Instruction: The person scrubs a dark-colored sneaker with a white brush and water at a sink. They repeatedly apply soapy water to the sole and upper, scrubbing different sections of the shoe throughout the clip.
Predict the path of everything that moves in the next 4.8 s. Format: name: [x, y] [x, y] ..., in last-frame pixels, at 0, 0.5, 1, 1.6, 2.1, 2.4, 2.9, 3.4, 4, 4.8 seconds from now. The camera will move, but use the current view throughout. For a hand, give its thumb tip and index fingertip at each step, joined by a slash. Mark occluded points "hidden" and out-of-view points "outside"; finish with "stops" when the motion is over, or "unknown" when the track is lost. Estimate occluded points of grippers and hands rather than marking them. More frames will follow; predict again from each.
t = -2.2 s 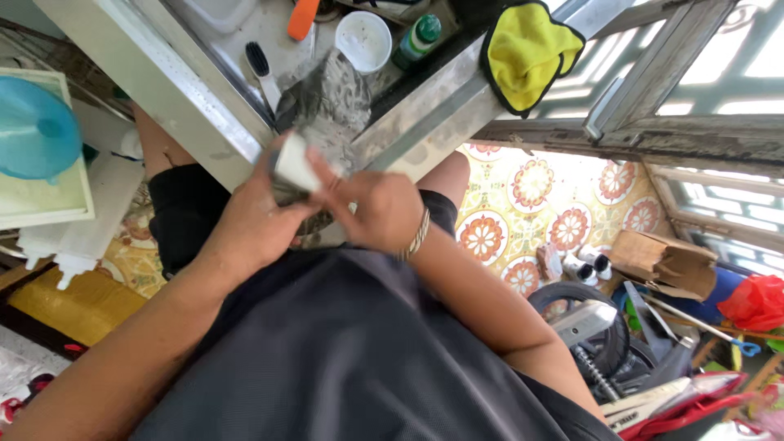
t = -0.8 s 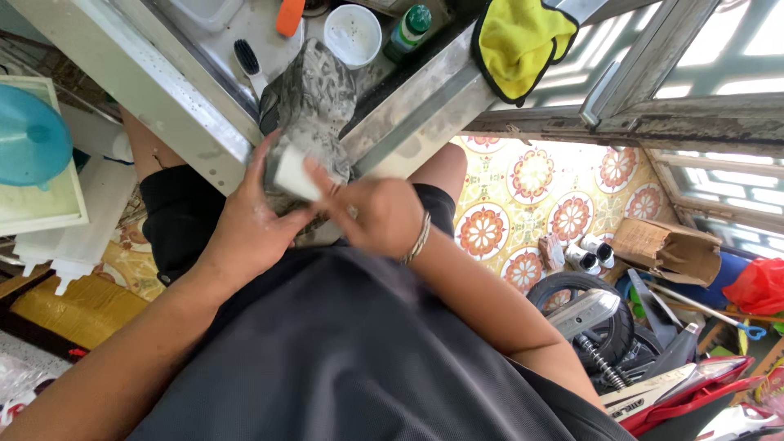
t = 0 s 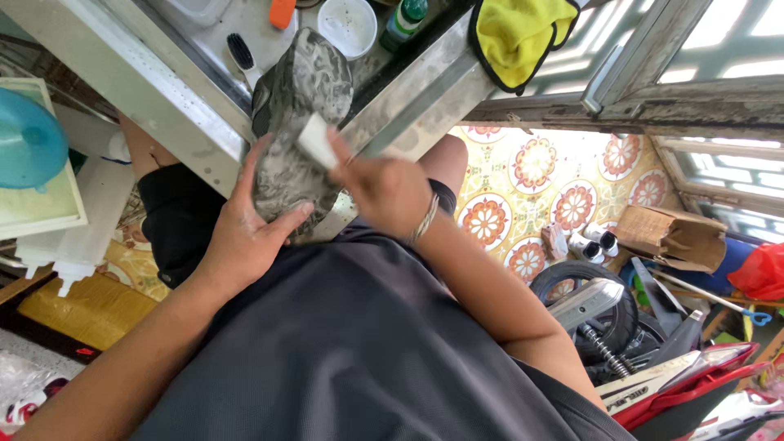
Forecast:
dark sneaker: [300, 129] [300, 129] [297, 124] [293, 124] [256, 101] [140, 75] [35, 79] [47, 56] [196, 50] [322, 15]
white scrub brush: [318, 142] [342, 145] [347, 151] [339, 163] [541, 16] [455, 79] [227, 200] [213, 206] [484, 19] outside
yellow cloth with black trim: [519, 36] [519, 36] [519, 36] [519, 36] [508, 30] [477, 61] [259, 144] [247, 138] [516, 41] outside
left hand: [308, 212]/[271, 140] [308, 202]/[268, 134] [304, 195]/[262, 130] [276, 168]/[259, 131] [185, 161]/[194, 118] [59, 162]/[104, 123] outside/[20, 161] outside/[21, 110] [91, 117]/[125, 61] outside
right hand: [334, 185]/[326, 147] [344, 183]/[340, 149] [353, 182]/[353, 164] [350, 201]/[342, 158] [494, 40]/[534, 42] [461, 94]/[466, 54] [278, 208]/[249, 184] [270, 198]/[228, 173] [480, 41]/[500, 19] outside

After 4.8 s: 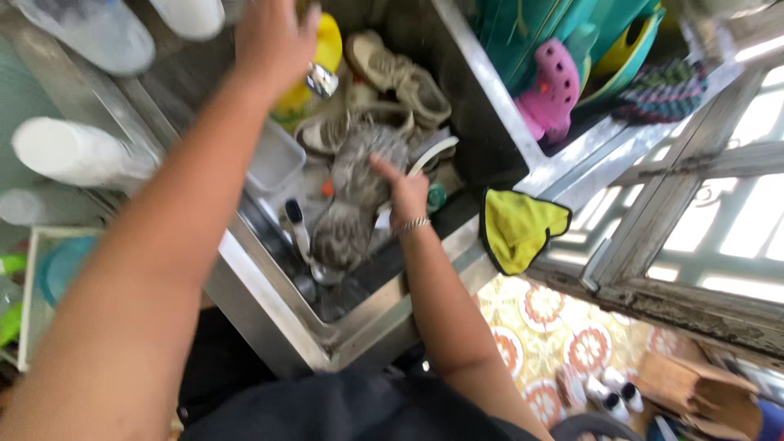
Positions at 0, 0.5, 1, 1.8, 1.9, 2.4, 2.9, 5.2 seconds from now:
dark sneaker: [358, 190] [425, 89] [373, 138] [337, 148] [337, 146] [346, 127] [373, 99] [391, 106]
white scrub brush: [430, 154] [513, 101] [442, 103] [386, 88] [384, 90] [404, 96] [445, 98] [487, 104]
right hand: [373, 164]/[383, 154] [459, 71]/[466, 71] [389, 105]/[399, 107] [352, 107]/[350, 106] [346, 109]/[345, 105] [364, 96]/[372, 103] [410, 76]/[421, 101] [461, 90]/[444, 77]

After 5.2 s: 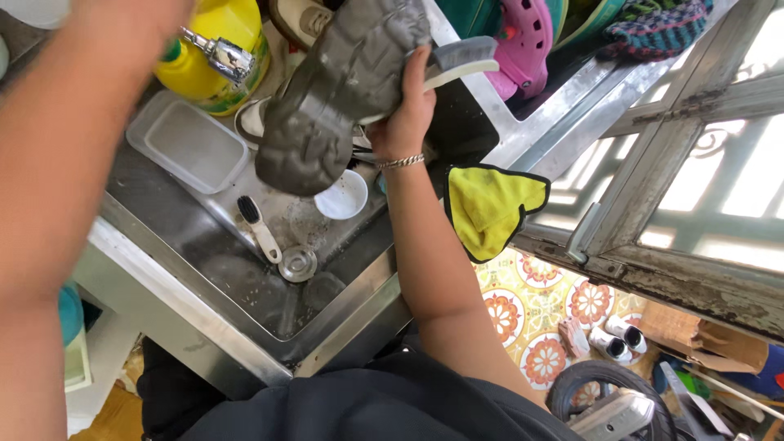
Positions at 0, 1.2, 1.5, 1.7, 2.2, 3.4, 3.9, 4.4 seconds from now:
dark sneaker: [343, 86] [284, 407] [291, 410] [305, 398] [307, 403] [308, 361] [293, 363] [295, 385]
white scrub brush: [456, 69] [359, 178] [378, 301] [350, 331] [321, 345] [309, 346] [315, 370] [340, 347]
right hand: [422, 56]/[401, 41] [377, 199]/[379, 180] [379, 331]/[378, 297] [372, 356]/[362, 336] [356, 354]/[352, 334] [331, 382]/[334, 362] [323, 386]/[327, 360] [340, 357]/[346, 325]

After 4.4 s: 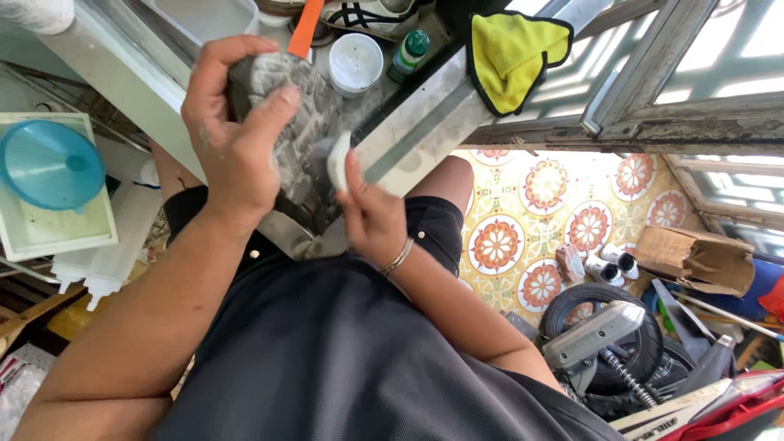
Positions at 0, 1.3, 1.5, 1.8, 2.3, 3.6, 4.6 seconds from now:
dark sneaker: [294, 135] [223, 163] [195, 181] [191, 219] [272, 198] [284, 196] [276, 184]
white scrub brush: [338, 162] [352, 104] [357, 39] [363, 47] [378, 64] [311, 171] [334, 153]
left hand: [286, 92]/[269, 56] [201, 155]/[140, 121] [161, 197]/[74, 158] [149, 257]/[100, 216] [251, 241]/[229, 197] [284, 240]/[258, 190] [267, 284]/[297, 228]
right hand: [337, 179]/[346, 130] [363, 139]/[363, 96] [367, 65]/[372, 46] [370, 70]/[371, 62] [399, 105]/[388, 51] [351, 199]/[333, 162] [352, 186]/[342, 146]

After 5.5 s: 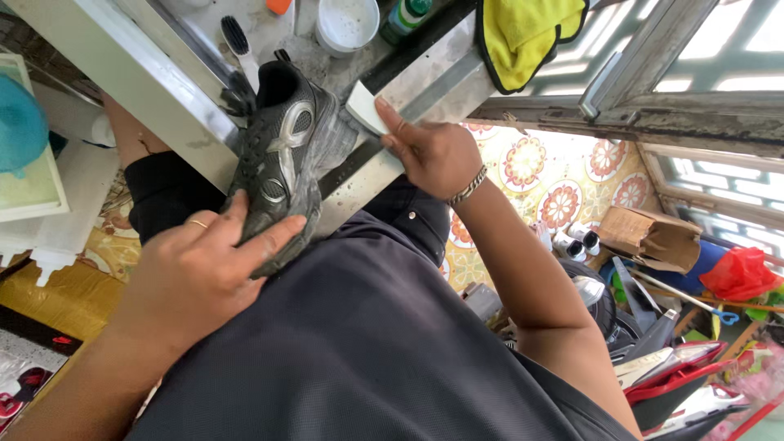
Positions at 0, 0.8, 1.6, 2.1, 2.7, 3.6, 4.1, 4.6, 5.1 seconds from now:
dark sneaker: [284, 159] [288, 156] [289, 145] [302, 140] [304, 144] [303, 120] [313, 123] [313, 125] [314, 118]
white scrub brush: [366, 109] [366, 100] [353, 135] [345, 167] [357, 162] [353, 204] [378, 184] [368, 216] [362, 217]
left hand: [266, 271]/[300, 213] [266, 267]/[307, 210] [265, 254]/[307, 208] [277, 232]/[283, 164] [277, 245]/[298, 173] [316, 208]/[324, 152] [319, 222]/[325, 156] [330, 222]/[331, 154] [334, 216]/[338, 161]
right hand: [373, 150]/[363, 105] [375, 146]/[363, 101] [376, 171]/[365, 134] [366, 196]/[354, 156] [373, 199]/[361, 167] [381, 228]/[371, 189] [384, 221]/[381, 180] [382, 242]/[373, 204] [388, 241]/[383, 202]

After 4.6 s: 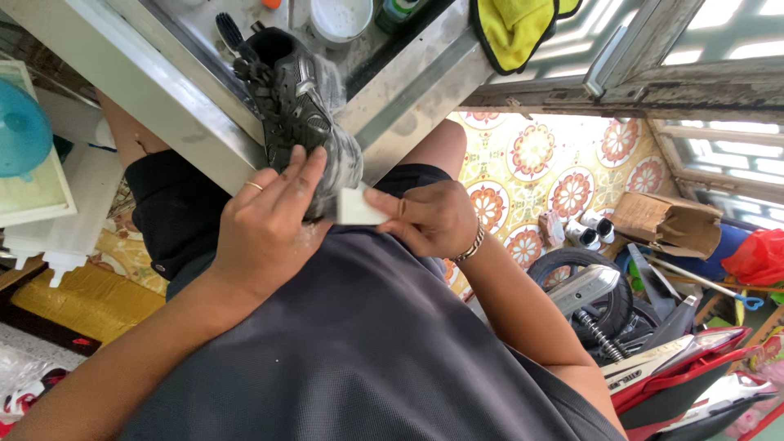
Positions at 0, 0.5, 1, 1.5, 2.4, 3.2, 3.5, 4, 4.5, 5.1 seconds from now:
dark sneaker: [298, 116] [298, 109] [298, 110] [296, 118] [285, 140] [273, 147] [277, 147] [285, 129] [279, 136] [201, 102]
white scrub brush: [359, 206] [353, 208] [336, 220] [338, 210] [337, 182] [330, 167] [334, 172] [355, 166] [324, 158] [352, 35]
left hand: [321, 213]/[316, 145] [325, 207]/[324, 151] [313, 210]/[308, 151] [308, 229]/[301, 166] [269, 252]/[264, 193] [245, 254]/[232, 197] [247, 256]/[239, 197] [288, 234]/[285, 173] [249, 245]/[234, 181] [132, 193]/[138, 112]
right hand: [374, 231]/[363, 194] [381, 231]/[374, 192] [373, 234]/[361, 198] [372, 226]/[360, 186] [360, 217]/[344, 180] [351, 207]/[334, 168] [358, 205]/[335, 170] [368, 206]/[355, 163] [362, 186]/[345, 147] [348, 9]/[355, 3]

